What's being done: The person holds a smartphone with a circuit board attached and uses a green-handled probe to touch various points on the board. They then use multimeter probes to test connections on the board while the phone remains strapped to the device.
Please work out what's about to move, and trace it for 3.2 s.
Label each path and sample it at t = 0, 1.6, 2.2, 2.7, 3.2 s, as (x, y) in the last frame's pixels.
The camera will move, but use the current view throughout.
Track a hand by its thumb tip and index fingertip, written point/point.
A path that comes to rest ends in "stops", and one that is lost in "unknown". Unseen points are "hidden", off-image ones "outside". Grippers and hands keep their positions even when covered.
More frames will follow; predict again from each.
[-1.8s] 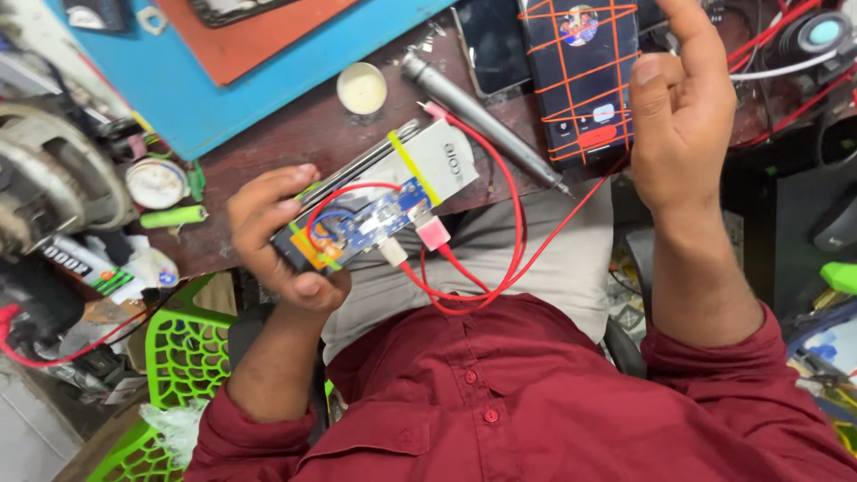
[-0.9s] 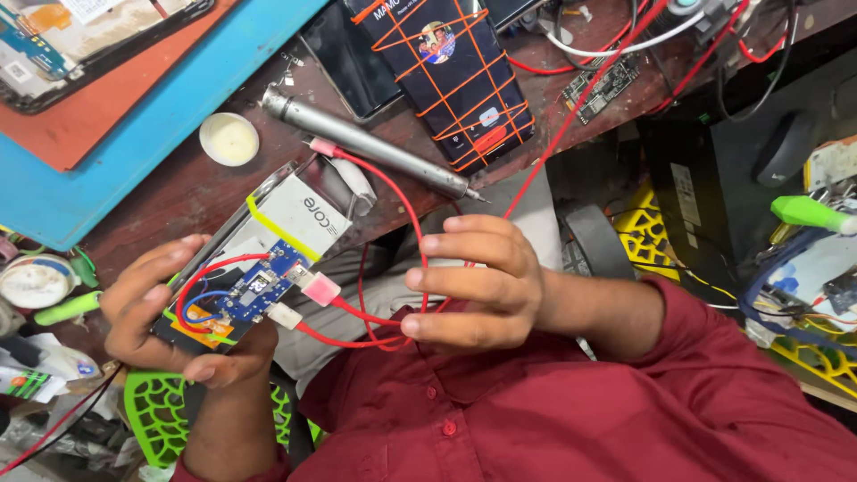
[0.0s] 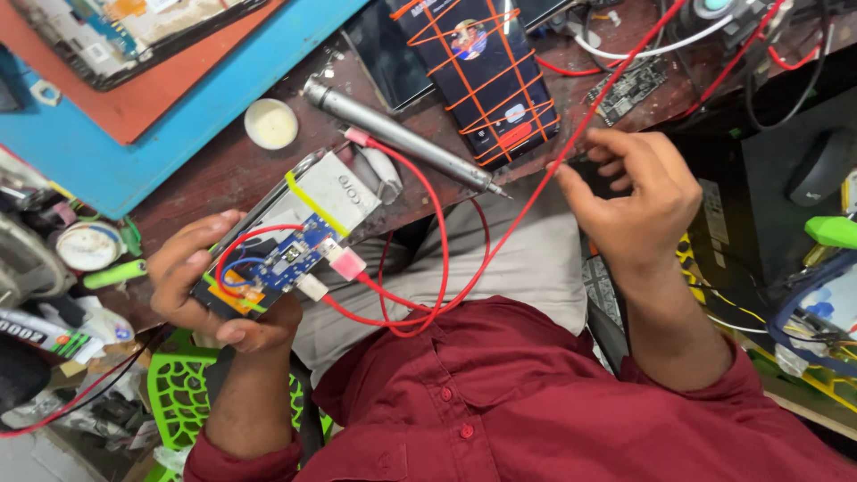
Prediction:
white box with strapped blue circuit board and red cables: (288, 241) (315, 235) (319, 244) (317, 251) (327, 250)
left hand: (224, 331)/(199, 252) (277, 310)/(251, 237) (286, 324)/(254, 250) (294, 342)/(256, 265) (302, 340)/(262, 267)
right hand: (563, 169)/(594, 143) (381, 294)/(350, 277) (382, 226)/(340, 168) (383, 247)/(338, 187) (381, 236)/(350, 184)

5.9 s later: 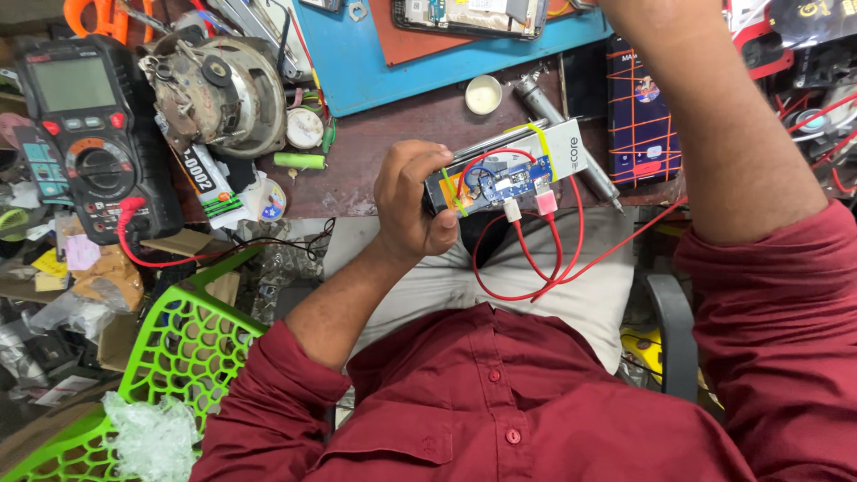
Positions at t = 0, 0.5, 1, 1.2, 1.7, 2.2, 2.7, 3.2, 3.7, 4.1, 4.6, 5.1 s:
white box with strapped blue circuit board and red cables: (506, 167) (510, 168) (518, 164) (523, 164) (518, 171) (512, 185) stops
green-handled probe: hidden hidden hidden (658, 59) (590, 284) (537, 294) (540, 295) (542, 299) (550, 302) (548, 301) (551, 296) (554, 294)
left hand: (456, 213)/(443, 156) (458, 212)/(445, 155) (461, 204)/(446, 151) (464, 203)/(449, 148) (472, 215)/(444, 155) (472, 250)/(440, 177) (476, 262)/(443, 186) stops

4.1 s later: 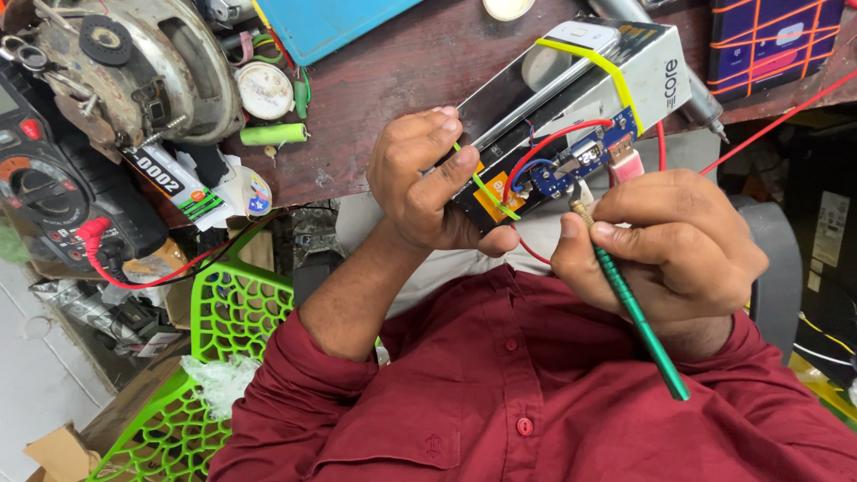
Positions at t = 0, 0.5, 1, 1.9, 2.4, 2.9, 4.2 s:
white box with strapped blue circuit board and red cables: (569, 123) (568, 123) (565, 120) (562, 121) (558, 99) (572, 79) (558, 81)
green-handled probe: (629, 297) (634, 291) (640, 290) (641, 291) (718, 302) (769, 217) outside
left hand: (523, 247)/(469, 153) (522, 246)/(470, 152) (525, 242)/(471, 148) (525, 233)/(473, 146) (512, 203)/(460, 116) (555, 172)/(511, 142) outside
right hand: (570, 210)/(612, 231) (569, 205)/(613, 229) (574, 198)/(616, 223) (573, 196)/(619, 223) (621, 203)/(678, 221) (652, 167)/(700, 165) (843, 115)/outside

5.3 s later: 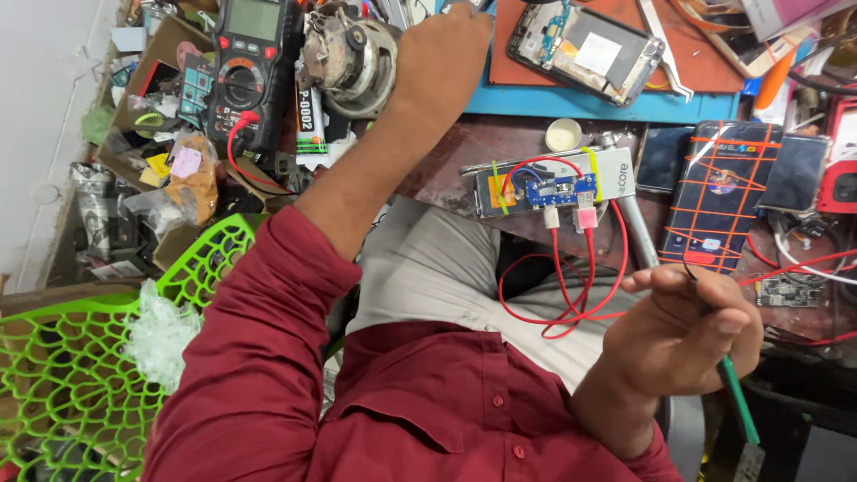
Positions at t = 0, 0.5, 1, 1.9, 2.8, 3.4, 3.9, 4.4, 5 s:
green-handled probe: (727, 368) (711, 359) (631, 375) (627, 376) (653, 366) (702, 350) (652, 365) (713, 153) (650, 102)
small metal ring piece: hidden hidden (546, 304) hidden (437, 80) (437, 80) (437, 80) hidden hidden
disassembled smartphone: (585, 51) (585, 51) (585, 51) (585, 51) (585, 51) (585, 51) (585, 51) (585, 51) (565, 42)
left hand: (477, 26)/(478, 27) (482, 169)/(482, 174) (512, 309)/(518, 291) (518, 278)/(513, 268) (382, 29)/(389, 25) (485, 294)/(501, 293) (540, 396)/(533, 355) (491, 111)/(490, 96) (528, 98)/(531, 49)
right hand: (744, 330)/(700, 283) (729, 345)/(705, 288) (561, 316)/(603, 327) (574, 305)/(615, 331) (609, 298)/(640, 320) (715, 319)/(695, 282) (626, 327)/(604, 308) (652, 141)/(694, 147) (610, 109)/(641, 96)

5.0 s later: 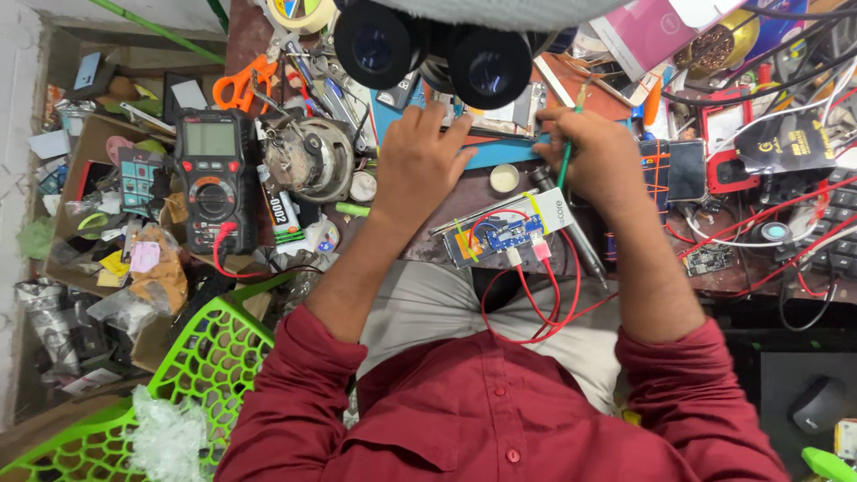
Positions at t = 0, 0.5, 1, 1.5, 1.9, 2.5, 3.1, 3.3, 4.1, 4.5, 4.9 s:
green-handled probe: (569, 141) (685, 232) (610, 131) (636, 152) (658, 253) (724, 252) (665, 301) (657, 306) (437, 244) (470, 218) (496, 212)
disassembled smartphone: (493, 112) (512, 132) hidden hidden hidden (506, 116) (478, 124) stops
left hand: (474, 156)/(468, 121) (466, 157)/(445, 120) (522, 175)/(522, 155) (481, 198)/(482, 176) (569, 235)/(577, 208) (495, 114)/(489, 98) (545, 248)/(559, 211) (556, 259)/(575, 228) (486, 258)/(483, 246) (472, 248)/(477, 238) (481, 260)/(479, 247)
right hand: (540, 150)/(562, 138) (666, 196)/(644, 206) (603, 112)/(604, 113) (610, 121)/(621, 111) (582, 235)/(630, 226) (668, 207)/(699, 232) (631, 261)/(603, 257) (596, 283)/(595, 271) (488, 52)/(498, 45) (540, 60)/(550, 43) (538, 67)/(547, 38)

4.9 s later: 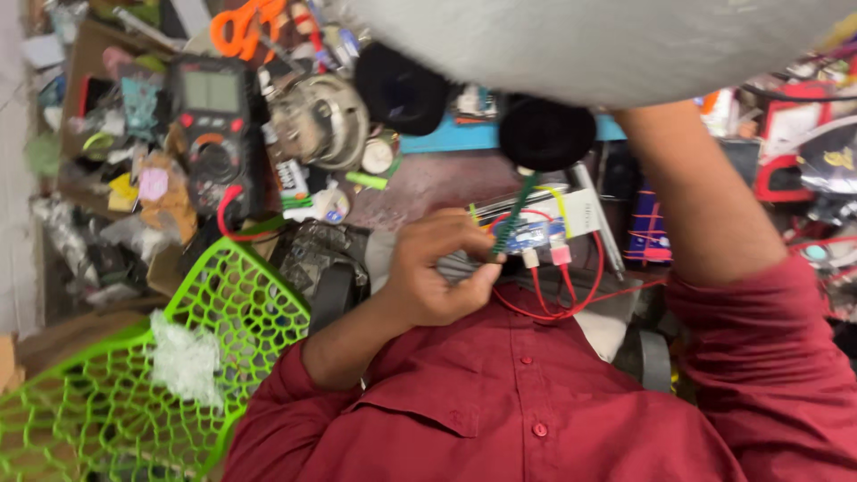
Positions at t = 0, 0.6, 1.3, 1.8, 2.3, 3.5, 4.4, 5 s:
green-handled probe: (513, 221) (698, 337) (682, 338) (628, 403) (581, 412) (603, 421) (622, 377) (628, 338)
small round white container: (378, 157) (378, 157) (378, 157) (378, 157) (378, 157) (398, 166) (427, 183) (427, 183)
left hand: (490, 269)/(490, 257) (587, 326)/(616, 318) (524, 312)/(520, 314) (362, 188)/(349, 187) (363, 185)/(356, 188) (406, 175)/(382, 152) (520, 238)/(500, 214) (516, 272)/(517, 255)
right hand: (584, 33)/outside (642, 318)/(641, 308) (626, 316)/(637, 303) (572, 352)/(575, 344) (519, 381)/(519, 369) (548, 406)/(542, 383) (612, 383)/(595, 353) (604, 320)/(618, 304)

